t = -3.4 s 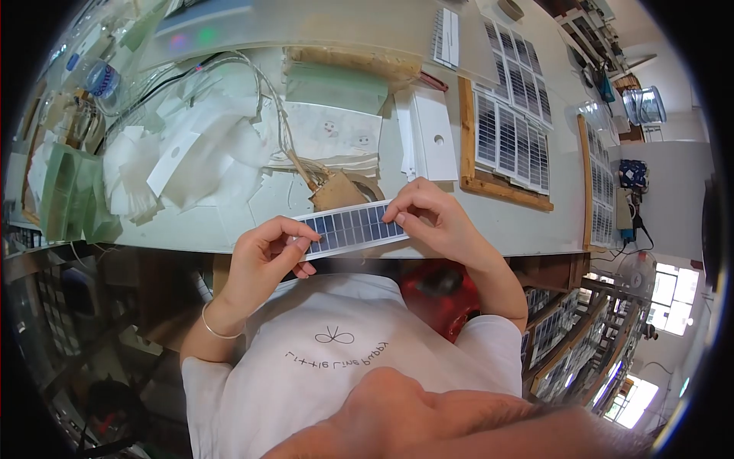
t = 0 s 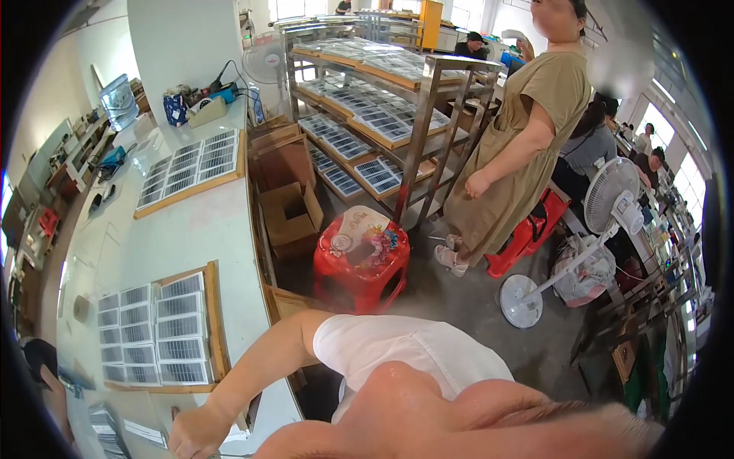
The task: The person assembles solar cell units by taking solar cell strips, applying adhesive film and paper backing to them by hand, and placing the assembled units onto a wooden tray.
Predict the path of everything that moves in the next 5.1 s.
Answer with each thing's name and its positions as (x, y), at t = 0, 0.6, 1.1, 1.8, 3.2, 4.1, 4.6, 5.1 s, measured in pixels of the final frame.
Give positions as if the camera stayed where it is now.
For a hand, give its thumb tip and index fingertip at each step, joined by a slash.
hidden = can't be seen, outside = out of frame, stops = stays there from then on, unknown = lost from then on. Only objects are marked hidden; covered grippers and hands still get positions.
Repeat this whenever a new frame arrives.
left hand: (233, 458)/outside (216, 447)/(211, 447) (230, 451)/(222, 452) (238, 437)/(228, 436) (268, 455)/(258, 453) outside outside outside
right hand: outside (180, 449)/(166, 444) outside outside (79, 287)/(62, 375) (87, 290)/(68, 318) (136, 279)/(112, 295) outside

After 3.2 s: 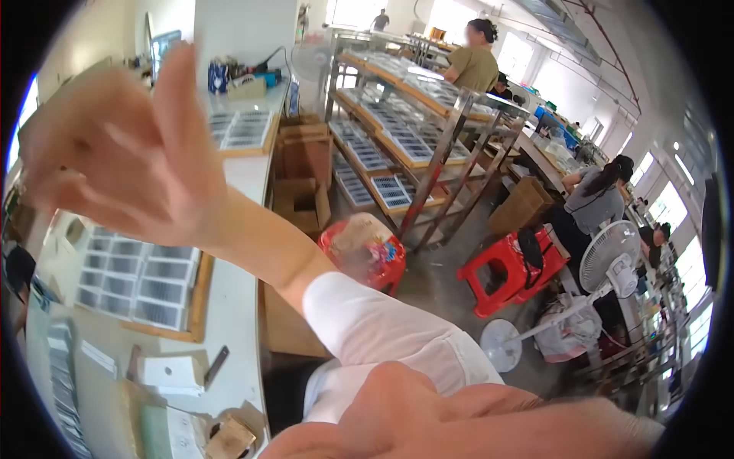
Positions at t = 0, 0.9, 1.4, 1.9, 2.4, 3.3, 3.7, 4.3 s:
translucent adhesive film sheet: hidden outside outside outside outside (218, 440) stops
left hand: (216, 416)/(207, 412) outside outside outside outside (250, 450)/(244, 447) (258, 455)/(250, 451) (263, 456)/(247, 452)
right hand: (169, 100)/(77, 180) (107, 180)/(80, 194) (157, 190)/(129, 195) (144, 429)/(130, 426) (134, 435)/(124, 441) (201, 435)/(193, 434) (188, 434)/(186, 432) (190, 433)/(185, 430)

